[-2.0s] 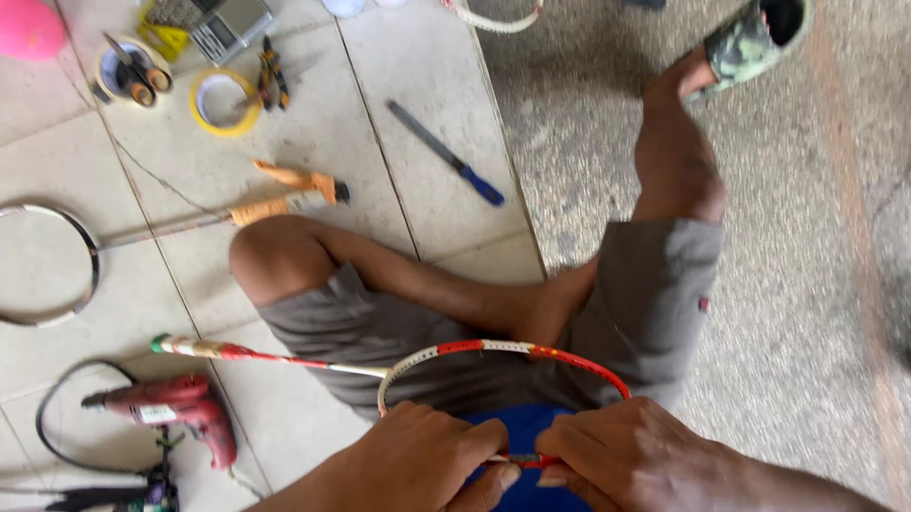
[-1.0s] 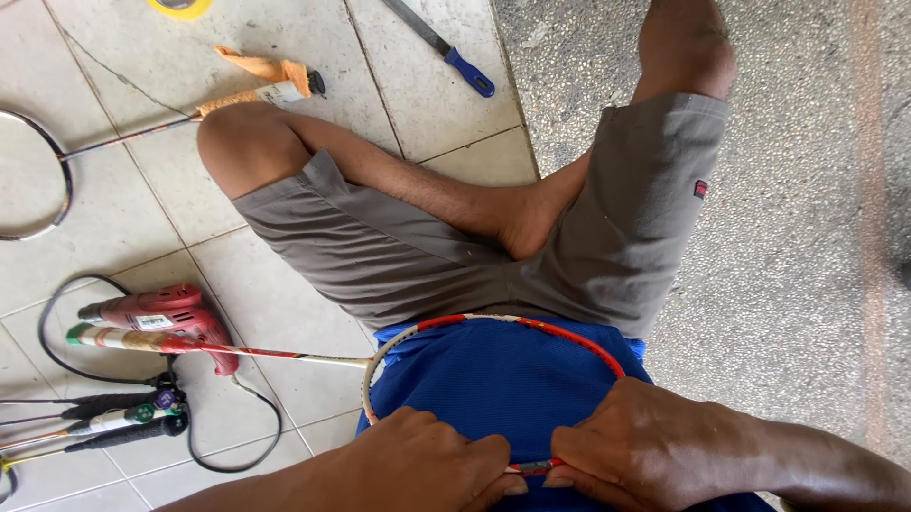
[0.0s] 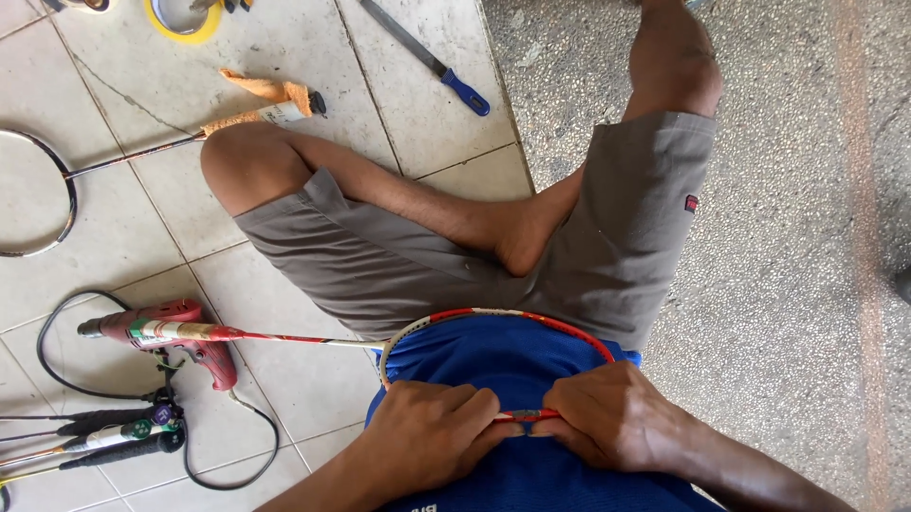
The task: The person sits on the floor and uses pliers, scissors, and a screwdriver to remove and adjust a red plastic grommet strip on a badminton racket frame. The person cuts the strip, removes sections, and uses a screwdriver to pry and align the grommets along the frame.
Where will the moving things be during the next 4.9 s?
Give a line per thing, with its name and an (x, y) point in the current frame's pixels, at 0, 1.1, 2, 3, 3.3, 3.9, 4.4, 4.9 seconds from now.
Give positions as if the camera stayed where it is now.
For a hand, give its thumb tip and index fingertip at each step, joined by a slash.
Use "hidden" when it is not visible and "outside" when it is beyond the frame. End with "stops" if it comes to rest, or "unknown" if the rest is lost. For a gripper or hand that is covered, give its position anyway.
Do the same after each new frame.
red and white badminton racket with green end cap: (386, 346) (476, 42) (694, 326) (622, 333) (619, 337) (618, 339) (804, 81) outside
left hand: (516, 426)/(471, 421) (558, 395)/(573, 343) (545, 360)/(526, 348) (529, 464)/(483, 449) (516, 473)/(477, 454) (514, 472)/(473, 458) (549, 306)/(527, 336) (594, 318)/(570, 285)
right hand: (540, 427)/(554, 417) (559, 413)/(514, 380) (568, 367)/(577, 344) (551, 454)/(586, 448) (552, 461)/(585, 454) (554, 463)/(588, 453) (720, 287)/(721, 254) (690, 285)/(660, 260)

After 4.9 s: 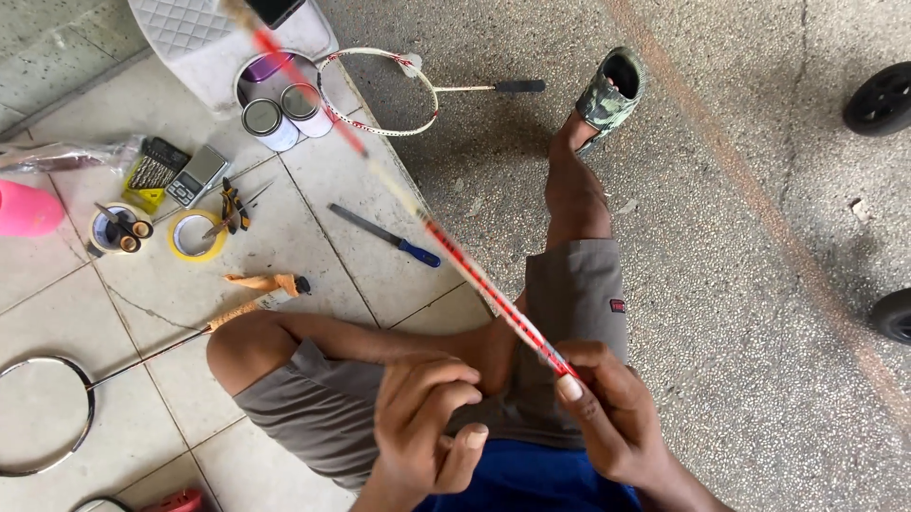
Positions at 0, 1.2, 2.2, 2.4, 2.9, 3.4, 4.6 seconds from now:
red and white badminton racket with green end cap: (424, 220) (390, 456) (391, 476) (383, 486) (370, 459) (318, 413) (196, 363)
left hand: (475, 427)/(476, 404) (514, 499)/(477, 510) outside outside outside (469, 435)/(429, 428) (334, 359)/(325, 357)
right hand: (567, 384)/(548, 368) (527, 496)/(538, 488) outside outside (522, 506)/(544, 506) (532, 431)/(532, 464) (411, 302)/(394, 264)

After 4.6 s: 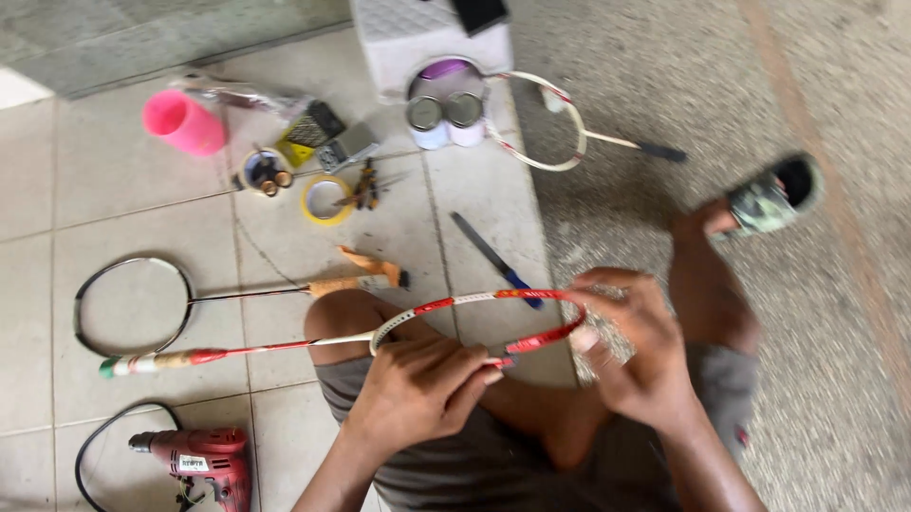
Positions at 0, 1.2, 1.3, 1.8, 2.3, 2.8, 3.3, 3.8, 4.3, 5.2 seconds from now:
red and white badminton racket with green end cap: (376, 336) (227, 222) (257, 223) (362, 215) (369, 215) (369, 218) stops
black and yellow pliers: (366, 185) (409, 182) (454, 181) (482, 227) (469, 219) (468, 226) (470, 239) (465, 248) (472, 214) (456, 210)
left hand: (496, 367)/(485, 362) (306, 201)/(305, 206) (338, 207)/(336, 212) (429, 211)/(426, 210) (454, 215)/(432, 222) (454, 220)/(432, 223) (456, 222)/(427, 238) (456, 223)/(427, 239) (459, 226)/(424, 236) (459, 233)/(425, 239)
right hand: (582, 333)/(566, 293) (440, 212)/(420, 187) (476, 208)/(469, 193) (477, 255)/(476, 248) (481, 249)/(455, 227) (484, 253)/(457, 240) (476, 263)/(467, 266) (468, 279)/(461, 276) (486, 233)/(455, 216) (458, 220)/(439, 211)

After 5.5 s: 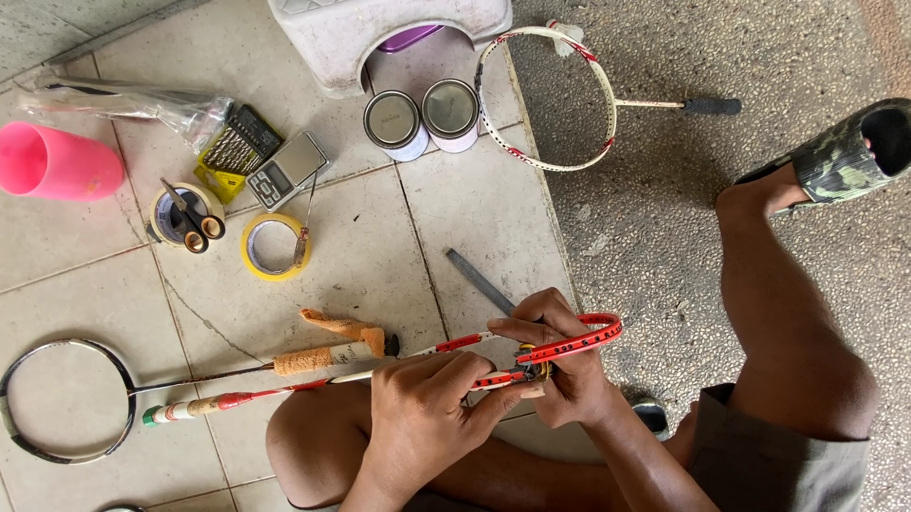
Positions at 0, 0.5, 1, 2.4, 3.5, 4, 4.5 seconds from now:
red and white badminton racket with green end cap: (384, 370) (385, 369) (392, 350) (387, 365) (384, 363) (369, 368) (362, 372)
black and yellow pliers: (535, 368) (543, 374) (541, 367) (548, 372) (550, 378) (594, 375) (655, 286)
left hand: (536, 388)/(470, 393) (533, 385)/(479, 383) (535, 360)/(480, 390) (537, 383)/(467, 396) (541, 383)/(473, 395) (513, 367)/(445, 400) (517, 381)/(439, 403)
right hand: (529, 368)/(494, 324) (535, 358)/(525, 376) (534, 392)/(543, 393) (535, 359)/(509, 335) (536, 384)/(536, 391) (530, 397)/(592, 402) (634, 321)/(625, 271)

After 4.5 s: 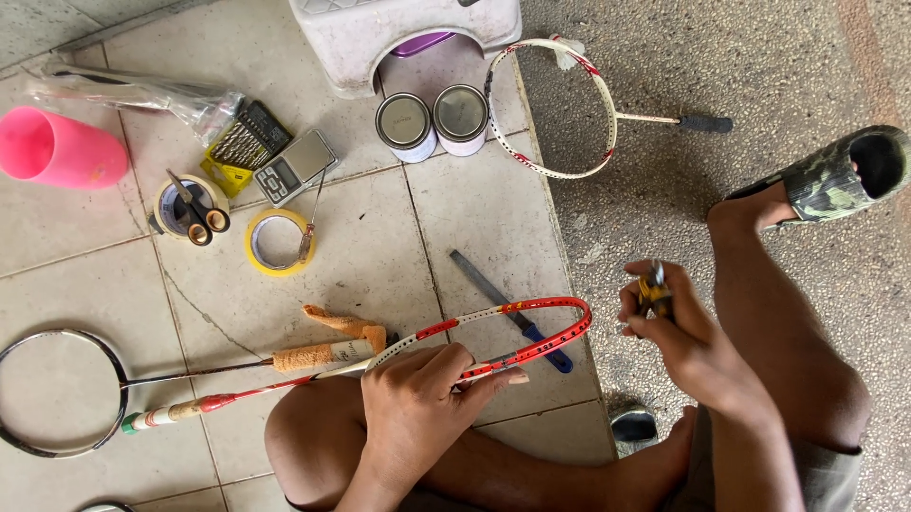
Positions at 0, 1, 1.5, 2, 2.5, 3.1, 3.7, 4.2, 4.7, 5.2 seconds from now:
red and white badminton racket with green end cap: (373, 363) (315, 361) (318, 357) (314, 358) (295, 362) (298, 350) (340, 367) (294, 367) (317, 359) (315, 359)
black and yellow pliers: (653, 292) (498, 245) stops
black-handled scissors: (198, 212) (198, 212) (198, 212) (198, 212) (198, 212) (198, 212) (248, 209) (513, 281) (520, 386) (512, 389)
thin screwdriver with clear handle: (309, 230) (309, 230) (309, 230) (309, 230) (309, 230) (226, 200) (314, 233) stops
left hand: (524, 375)/(448, 395) (417, 358)/(398, 371) (422, 354)/(398, 372) (417, 355)/(398, 364) (419, 346)/(394, 353) (387, 348)/(396, 342) (428, 374)/(459, 370) (418, 358)/(401, 365) (426, 351)/(412, 358) (426, 353)/(410, 362)
right hand: (635, 322)/(627, 274) (475, 297)/(500, 315) (468, 300)/(490, 314) (463, 305)/(489, 322) (454, 259)/(454, 248) (179, 223)/(189, 209) (205, 239)/(224, 225) (459, 336)/(458, 289) (502, 438)/(554, 416) (498, 441)/(550, 415)

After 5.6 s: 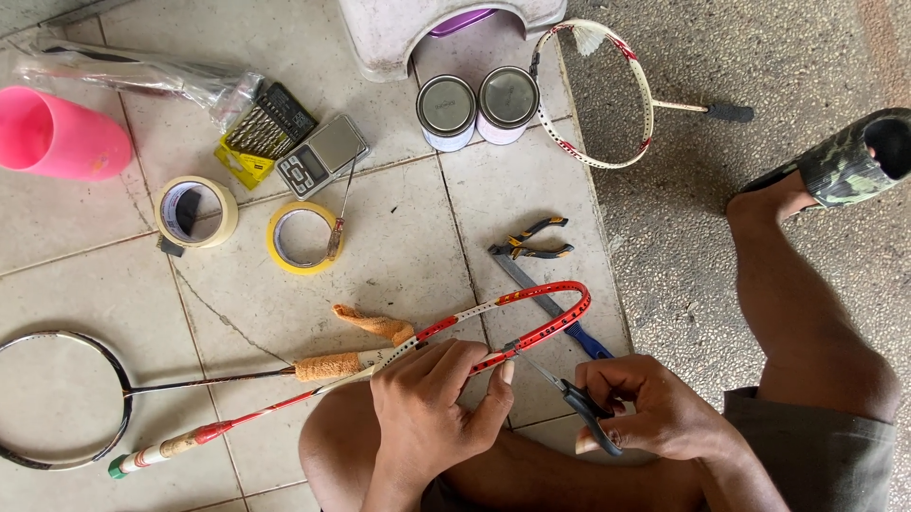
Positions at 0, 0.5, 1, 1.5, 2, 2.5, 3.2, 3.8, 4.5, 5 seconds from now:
red and white badminton racket with green end cap: (376, 370) (379, 368) (379, 368) (379, 367) (377, 366) (374, 368) (304, 379) (265, 385) (290, 438) outside
black-handled scissors: (567, 390) (574, 386) (565, 385) (564, 376) (575, 374) (634, 305) (507, 352) (490, 344) (470, 334) (470, 334)
thin screwdriver with clear handle: (339, 225) (339, 225) (339, 225) (339, 225) (339, 225) (339, 225) (339, 225) (339, 225) (598, 392) outside
left hand: (502, 361)/(483, 371) (500, 362)/(485, 369) (505, 360)/(487, 368) (502, 358)/(487, 369) (501, 359)/(484, 368) (498, 358)/(483, 366) (444, 353)/(428, 342) (406, 373)/(397, 374) (465, 450)/(449, 438) unknown
right hand: (575, 444)/(626, 407) (579, 439)/(629, 401) (563, 430)/(621, 401) (566, 407)/(620, 391) (570, 414)/(622, 384) (620, 337)/(653, 349) (520, 370)/(525, 373) (383, 205)/(344, 177) (530, 387)/(512, 382) outside

